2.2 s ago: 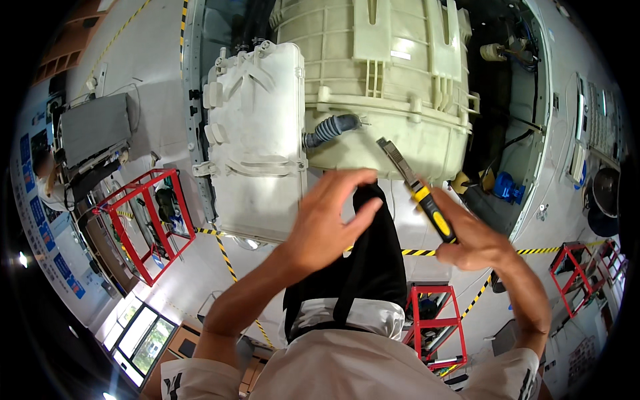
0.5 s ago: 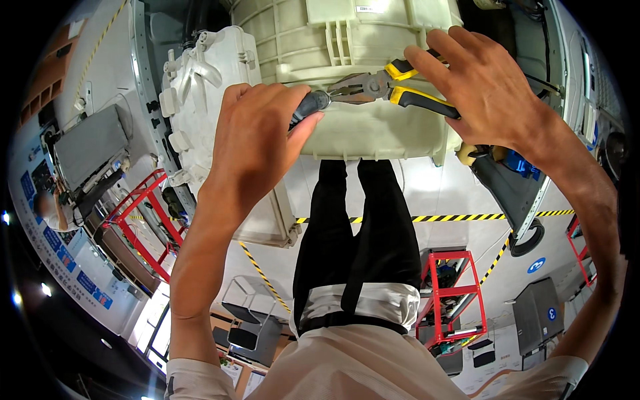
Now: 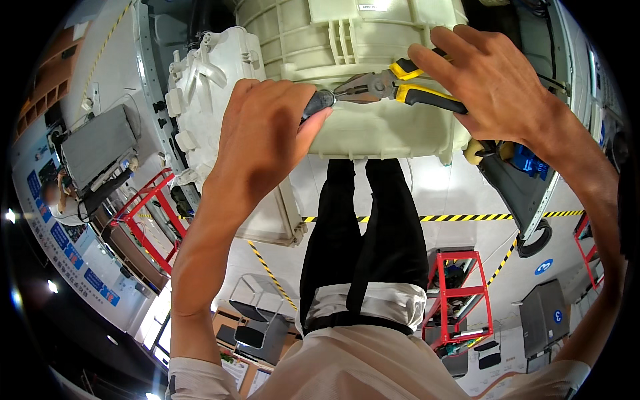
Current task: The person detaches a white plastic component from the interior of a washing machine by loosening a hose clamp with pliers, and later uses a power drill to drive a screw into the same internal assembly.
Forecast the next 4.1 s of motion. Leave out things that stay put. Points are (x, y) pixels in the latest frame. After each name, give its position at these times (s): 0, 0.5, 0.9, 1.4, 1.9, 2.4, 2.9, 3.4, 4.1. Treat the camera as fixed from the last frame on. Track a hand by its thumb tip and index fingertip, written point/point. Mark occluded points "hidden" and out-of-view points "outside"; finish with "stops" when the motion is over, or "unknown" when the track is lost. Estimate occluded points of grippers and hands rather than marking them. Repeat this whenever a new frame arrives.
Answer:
yellow and black pliers: (402, 85) (414, 98) (417, 109) (426, 114) (450, 126) (420, 1) outside outside outside
white plastic detergent dispenser housing: (215, 120) (215, 120) (215, 120) (215, 120) (215, 120) (215, 120) (186, 173) (159, 176) (145, 189)
dark rubber hose with clamps: (314, 103) (304, 114) (317, 124) (327, 119) (335, 123) (297, 135) (111, 139) (65, 151) (76, 147)
left hand: (316, 117)/(309, 99) (307, 131)/(301, 108) (312, 141)/(310, 118) (318, 133)/(318, 113) (313, 140)/(324, 118) (285, 152)/(290, 123) (102, 146)/(110, 104) (46, 136)/(62, 97) (43, 133)/(64, 97)
right hand: (467, 92)/(424, 49) (491, 112)/(443, 59) (495, 129)/(453, 71) (498, 134)/(457, 68) (510, 148)/(469, 83) (436, 43)/(448, 1) outside outside (266, 144)/(290, 89)

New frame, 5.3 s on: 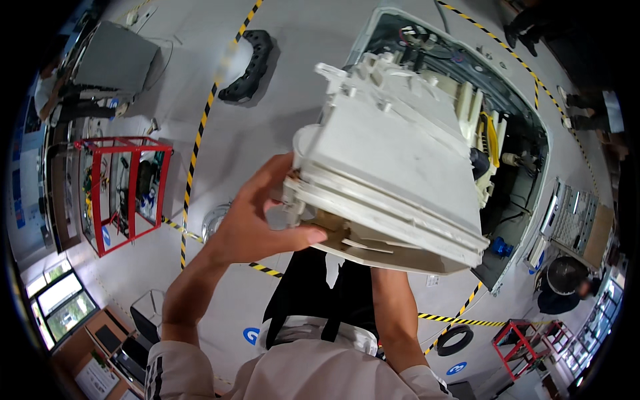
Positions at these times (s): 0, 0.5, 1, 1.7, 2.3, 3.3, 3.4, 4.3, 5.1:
yellow and black pliers: (489, 135) (489, 135) (489, 135) (489, 135) (489, 135) (489, 135) (489, 135) (489, 135) (485, 122)
white plastic detergent dispenser housing: (395, 165) (505, 191) (484, 180) (445, 186) (429, 182) (502, 179) (495, 179) (444, 179) (411, 179)
left hand: (317, 240)/(310, 152) (465, 279)/(476, 225) (483, 271)/(493, 227) (399, 267)/(403, 230) (391, 241)/(385, 212) (490, 257)/(476, 202) (489, 254)/(476, 198) (403, 235)/(389, 195) (356, 259)/(359, 223)

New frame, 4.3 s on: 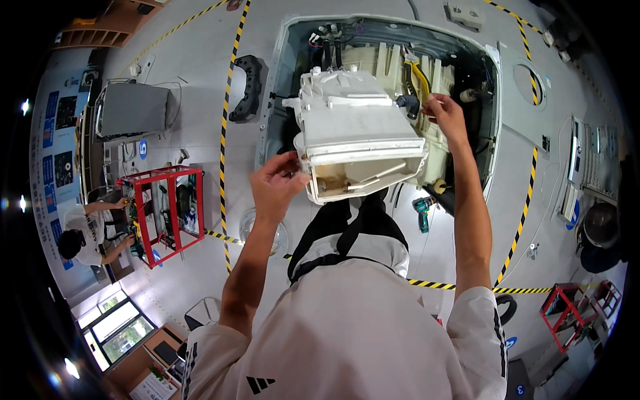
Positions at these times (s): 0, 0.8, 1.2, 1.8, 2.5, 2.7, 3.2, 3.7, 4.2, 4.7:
yellow and black pliers: (416, 76) (415, 70) (423, 74) (433, 77) (431, 110) (435, 128) (439, 141) (410, 108) (360, 65) (346, 51)
white plastic detergent dispenser housing: (352, 130) (349, 141) (341, 144) (343, 143) (341, 142) (338, 141) (330, 141) (335, 141) (324, 141) (332, 141)
left hand: (306, 177)/(296, 153) (317, 214)/(312, 186) (308, 214)/(307, 184) (316, 177)/(316, 169) (314, 161)/(319, 161) (313, 155)/(321, 160) (304, 149)/(320, 157) (311, 154)/(320, 157) (304, 157)/(304, 152) (313, 162)/(306, 155)
right hand: (428, 97)/(426, 98) (407, 89)/(428, 75) (415, 94)/(440, 82) (431, 88)/(434, 93) (442, 129)/(430, 119) (445, 151)/(433, 133) (444, 168)/(440, 143) (426, 136)/(423, 118) (373, 77)/(373, 69) (357, 54)/(364, 51)

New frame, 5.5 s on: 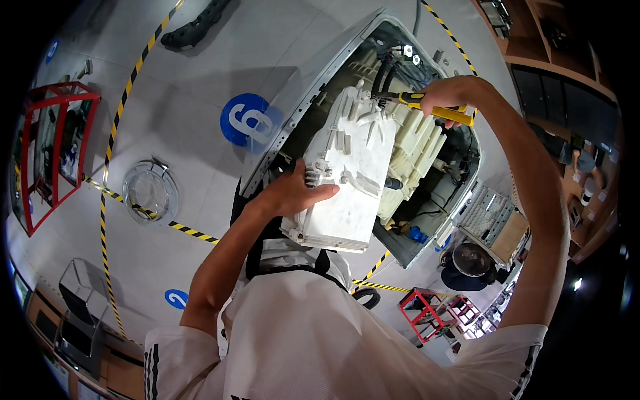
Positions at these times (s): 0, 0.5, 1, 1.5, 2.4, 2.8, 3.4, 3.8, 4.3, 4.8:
right hand: (427, 114)/(428, 111) (413, 100)/(431, 103) (408, 99)/(435, 106) (414, 105)/(433, 109) (423, 105)/(428, 105) (430, 102)/(432, 101) (431, 107)/(431, 106) (426, 101)/(430, 103) (443, 106)/(447, 102) (435, 105)/(436, 99)

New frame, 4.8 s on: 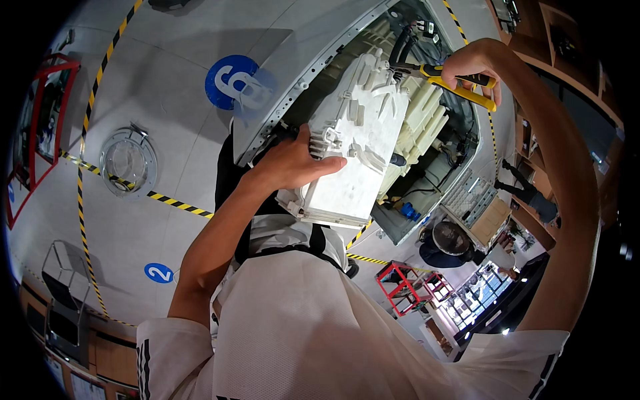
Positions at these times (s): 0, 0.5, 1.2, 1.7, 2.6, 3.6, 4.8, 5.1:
left hand: (340, 165)/(302, 127) (340, 165)/(301, 128) (341, 165)/(301, 128) (341, 165)/(299, 130) (340, 168)/(307, 131) (338, 170)/(315, 132) (336, 170)/(318, 137) (335, 171)/(319, 136)
right hand: (457, 88)/(455, 82) (458, 92)/(453, 83) (456, 86)/(451, 79) (447, 86)/(459, 88) (457, 85)/(463, 86) (455, 91)/(464, 93) stops

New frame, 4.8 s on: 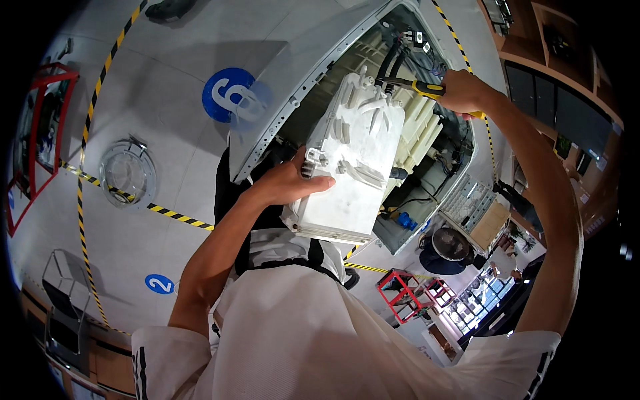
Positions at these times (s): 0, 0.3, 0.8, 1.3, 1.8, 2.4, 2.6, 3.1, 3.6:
left hand: (329, 185)/(311, 152) (328, 185)/(313, 150) (330, 186)/(314, 152) (327, 184)/(312, 153) (327, 185)/(318, 160) (333, 187)/(321, 166) (332, 190)/(318, 163) (330, 189)/(313, 157) (329, 186)/(315, 152)
right hand: (448, 100)/(452, 101) (445, 100)/(452, 105) (449, 92)/(451, 88) (436, 109)/(443, 114) (439, 101)/(446, 103) (443, 87)/(449, 84) (438, 97)/(446, 102) (441, 94)/(448, 98) (435, 101)/(443, 105)

